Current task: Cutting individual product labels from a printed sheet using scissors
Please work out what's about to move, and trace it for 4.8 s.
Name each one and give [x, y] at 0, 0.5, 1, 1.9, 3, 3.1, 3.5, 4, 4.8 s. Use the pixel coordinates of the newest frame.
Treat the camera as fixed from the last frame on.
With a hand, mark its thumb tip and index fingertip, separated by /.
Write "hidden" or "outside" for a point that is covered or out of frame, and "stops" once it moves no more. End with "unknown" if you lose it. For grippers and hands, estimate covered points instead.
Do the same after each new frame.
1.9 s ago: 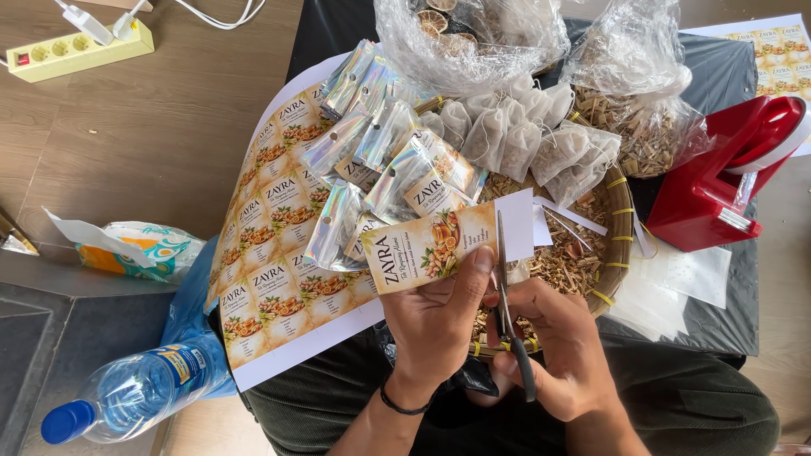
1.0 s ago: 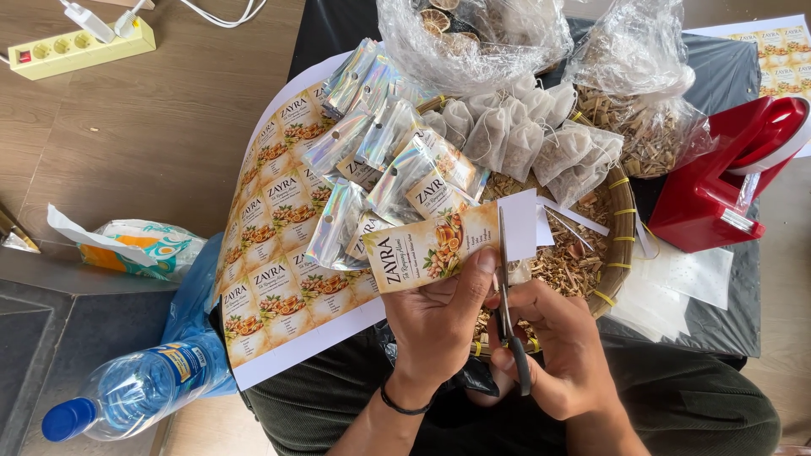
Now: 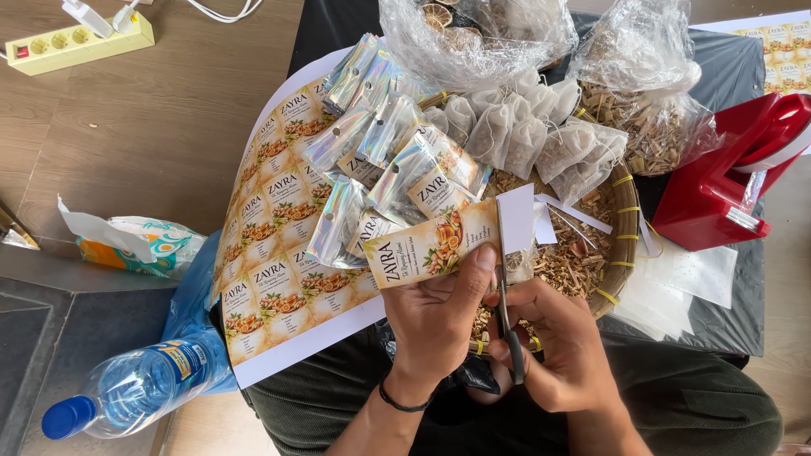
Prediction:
single ZAYRA product label: [436, 244] [443, 246] [443, 242] [446, 242] [454, 213] [454, 206] [475, 190] [456, 175] [460, 172]
black-handled scissors: [504, 301] [510, 299] [508, 296] [507, 292] [550, 212] [548, 239] [554, 250] [532, 255] [530, 258]
left hand: [487, 254]/[482, 256] [495, 259]/[492, 241] [493, 255]/[493, 255] [495, 256]/[490, 234] [480, 244]/[496, 223] [480, 241]/[492, 220] [499, 230]/[500, 210] [481, 208]/[478, 198] [476, 211]/[471, 188]
right hand: [501, 336]/[490, 313] [496, 336]/[496, 315] [498, 329]/[498, 314] [495, 327]/[498, 316] [549, 265]/[533, 238] [553, 281]/[531, 254] [566, 296]/[534, 267] [533, 300]/[513, 266] [534, 310]/[517, 268]

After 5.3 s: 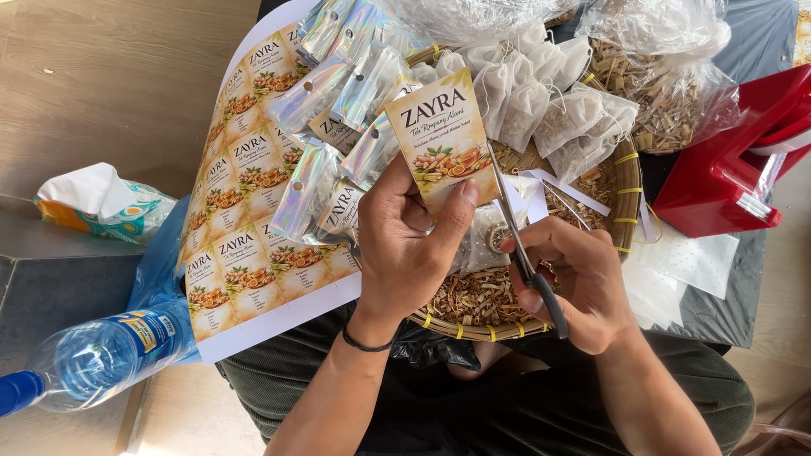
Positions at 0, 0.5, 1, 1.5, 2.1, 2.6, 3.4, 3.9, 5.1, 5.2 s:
single ZAYRA product label: [444, 144] [444, 144] [444, 142] [443, 143] [441, 143] [442, 145] [440, 145] [440, 144] [506, 213] [518, 241]
black-handled scissors: [518, 246] [519, 246] [519, 244] [519, 245] [519, 245] [519, 245] [517, 246] [517, 244] [635, 181] [652, 181]
left hand: [461, 193]/[454, 162] [461, 193]/[454, 164] [469, 189]/[464, 161] [470, 190]/[462, 162] [467, 191]/[462, 163] [470, 190]/[460, 162] [467, 191]/[457, 163] [467, 190]/[459, 163] [499, 246]/[509, 241] [505, 268]/[490, 276]
right hand: [519, 307]/[502, 260] [518, 308]/[501, 260] [521, 294]/[509, 258] [523, 295]/[509, 260] [523, 297]/[509, 262] [522, 296]/[509, 262] [521, 296]/[508, 262] [520, 296]/[507, 262] [583, 247]/[585, 188] [591, 243]/[600, 184]

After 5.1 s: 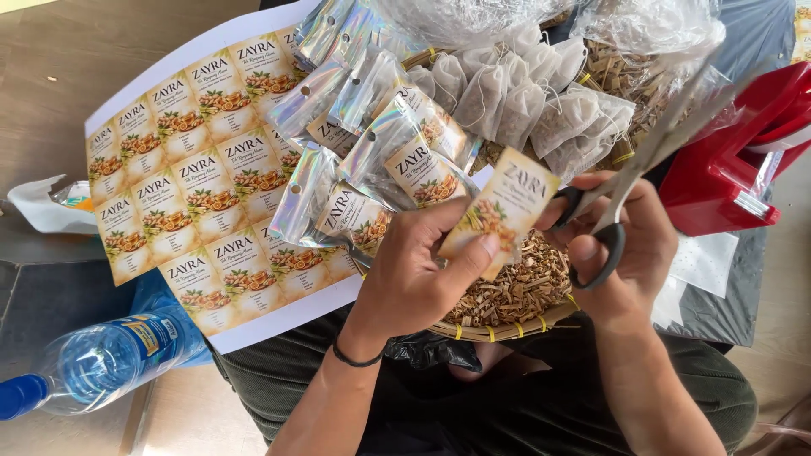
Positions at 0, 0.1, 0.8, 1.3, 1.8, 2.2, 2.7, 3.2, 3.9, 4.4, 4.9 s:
single ZAYRA product label: [499, 213] [512, 241] [505, 231] [496, 226] [469, 208] [433, 179] [427, 172] stops
black-handled scissors: [627, 180] [644, 180] [620, 190] [613, 199] [564, 219] [510, 252] [510, 264] [508, 264] stops
left hand: [493, 246]/[504, 241] [499, 268]/[485, 275] [486, 230]/[484, 238] [507, 240]/[490, 230] [497, 227]/[494, 218] [469, 219]/[459, 193] [462, 215]/[450, 184] [461, 214]/[448, 182] [461, 213]/[446, 185] stops
right hand: [576, 245]/[579, 188] [584, 242]/[594, 184] [551, 246]/[586, 203] [545, 243]/[580, 208] [516, 271]/[538, 229] [504, 304]/[494, 267] [509, 318]/[498, 277] [507, 318]/[497, 278] [503, 314]/[495, 278] stops

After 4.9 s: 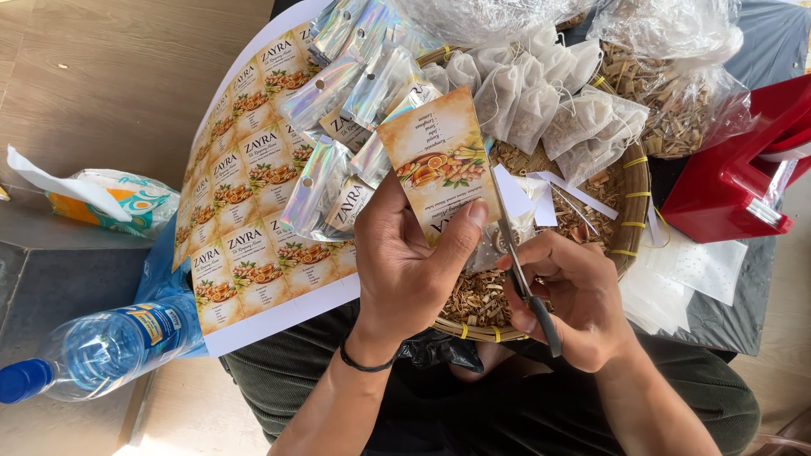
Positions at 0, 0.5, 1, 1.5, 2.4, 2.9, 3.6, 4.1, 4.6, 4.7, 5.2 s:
single ZAYRA product label: [438, 163] [438, 161] [436, 161] [435, 161] [432, 161] [431, 169] [441, 185] [438, 187] [461, 199] stops
left hand: [475, 209]/[459, 181] [476, 207]/[459, 182] [475, 207]/[458, 177] [471, 208]/[459, 180] [462, 192]/[458, 186] [459, 192]/[459, 181] [469, 205]/[472, 191] [451, 190]/[458, 170] [475, 199]/[480, 180] stops

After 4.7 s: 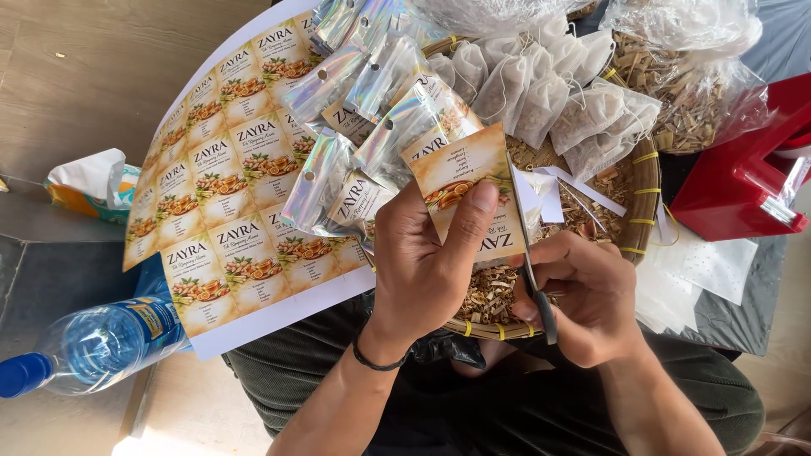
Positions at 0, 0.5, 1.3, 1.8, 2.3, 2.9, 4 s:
single ZAYRA product label: [469, 194] [466, 195] [472, 202] [486, 210] [470, 199] [518, 222] [510, 223]
black-handled scissors: [528, 253] [526, 253] [526, 252] [533, 246] [542, 238] [633, 211] [743, 196]
left hand: [483, 193]/[488, 173] [481, 195]/[488, 179] [488, 200]/[499, 176] [502, 207]/[517, 197] [486, 198]/[498, 184] [526, 228]/[539, 190] [484, 250]/[471, 259]
right hand: [515, 299]/[516, 269] [511, 298]/[520, 273] [510, 297]/[523, 273] [512, 293]/[525, 272] [521, 293]/[532, 261] [557, 272]/[596, 231] [722, 252]/[751, 199]

